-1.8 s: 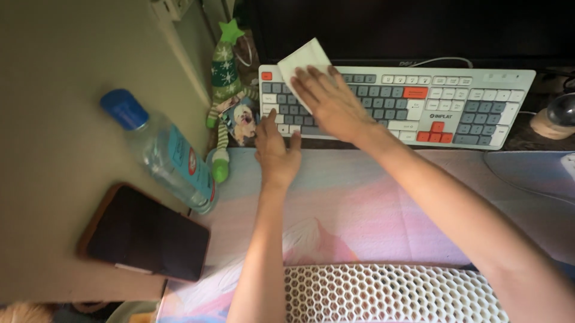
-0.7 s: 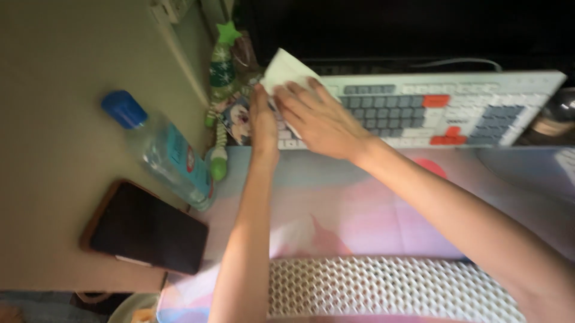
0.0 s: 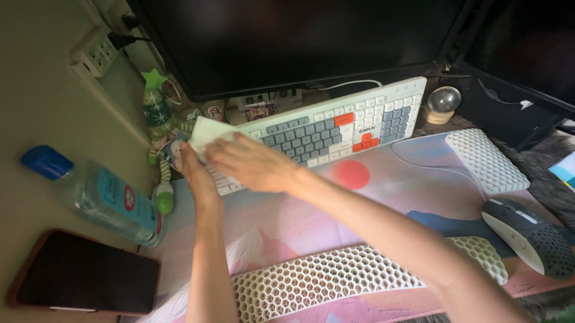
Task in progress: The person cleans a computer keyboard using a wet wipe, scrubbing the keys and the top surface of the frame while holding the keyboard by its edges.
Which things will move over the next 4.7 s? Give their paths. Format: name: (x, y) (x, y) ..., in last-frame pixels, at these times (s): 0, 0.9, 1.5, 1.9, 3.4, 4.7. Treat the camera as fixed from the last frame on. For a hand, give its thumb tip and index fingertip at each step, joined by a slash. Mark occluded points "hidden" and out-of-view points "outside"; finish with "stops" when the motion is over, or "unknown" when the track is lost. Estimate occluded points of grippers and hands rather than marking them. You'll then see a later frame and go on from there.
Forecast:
white keyboard with grey and orange keys: (322, 133) (320, 130) (318, 138) (318, 138) (312, 145) (303, 150)
white wet wipe: (214, 140) (217, 135) (317, 113) (374, 101) (251, 133) (244, 140)
left hand: (182, 146)/(192, 140) (186, 146)/(194, 139) (185, 141)/(198, 135) (180, 139)/(200, 137) (170, 148)/(193, 150) (166, 155)/(181, 150)
right hand: (232, 165)/(213, 156) (248, 161)/(213, 150) (339, 141)/(308, 128) (379, 133)/(360, 119) (265, 157)/(239, 142) (247, 163)/(229, 148)

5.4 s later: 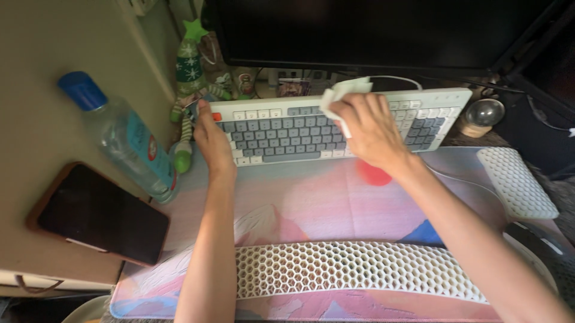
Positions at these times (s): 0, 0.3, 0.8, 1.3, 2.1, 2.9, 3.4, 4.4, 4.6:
white wet wipe: (344, 100) (407, 94) (379, 93) (445, 95) (474, 98) (425, 104) (335, 118) (303, 119) (234, 115)
left hand: (202, 106)/(217, 103) (202, 100)/(213, 96) (203, 95)/(221, 100) (204, 92)/(221, 92) (206, 92)/(220, 89) (209, 93)/(227, 102) (208, 95)/(223, 102) (201, 106)/(209, 102) (191, 111)/(213, 103)
right hand: (342, 120)/(335, 105) (396, 116)/(395, 101) (376, 116)/(373, 100) (431, 105)/(435, 94) (459, 106)/(462, 102) (408, 117)/(415, 105) (326, 132)/(329, 111) (319, 137)/(290, 123) (265, 134)/(226, 120)

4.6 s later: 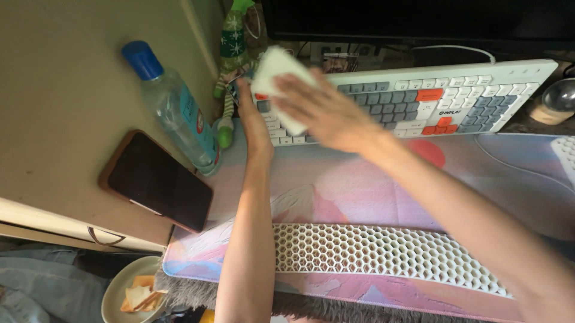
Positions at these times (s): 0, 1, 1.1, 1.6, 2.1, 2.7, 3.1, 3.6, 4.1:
white wet wipe: (284, 88) (299, 119) (289, 109) (391, 115) (333, 84) (264, 92) (309, 133) (295, 129) (285, 124)
left hand: (240, 84)/(259, 75) (247, 84)/(264, 83) (248, 82)/(265, 83) (248, 80)/(256, 78) (245, 84)/(255, 81) (237, 93)/(249, 81) (242, 86)/(259, 83) (250, 84)/(269, 86) (252, 87)/(267, 82)
right hand: (315, 110)/(276, 94) (321, 134)/(291, 130) (318, 127)/(286, 120) (412, 127)/(372, 120) (356, 106)/(323, 95) (295, 112)/(258, 101) (332, 147)/(299, 139) (318, 140)/(285, 132) (311, 133)/(277, 128)

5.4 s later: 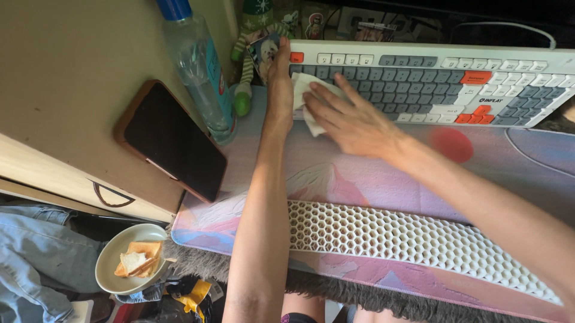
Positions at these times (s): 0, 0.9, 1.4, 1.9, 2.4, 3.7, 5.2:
white wet wipe: (314, 100) (314, 97) (314, 92) (315, 86) (313, 85) (314, 95) (480, 120)
left hand: (284, 47)/(286, 39) (281, 49)/(290, 41) (284, 50)/(290, 41) (286, 50)/(288, 39) (284, 50)/(290, 39) (284, 47)/(292, 38) (286, 40)/(308, 52)
right hand: (333, 121)/(312, 106) (336, 114)/(308, 101) (336, 109)/(310, 96) (334, 111)/(310, 96) (333, 108)/(309, 97) (332, 117)/(309, 105) (520, 138)/(475, 127)

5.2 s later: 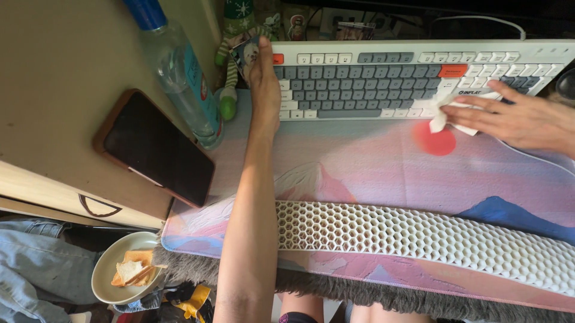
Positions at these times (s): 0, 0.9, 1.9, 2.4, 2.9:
white wet wipe: (458, 111) (366, 108) (379, 107) (418, 86) (401, 60)
right hand: (497, 127)/(454, 118) (398, 116)/(368, 110) (404, 119)/(375, 109) (432, 105)/(416, 89) (395, 82)/(379, 60)

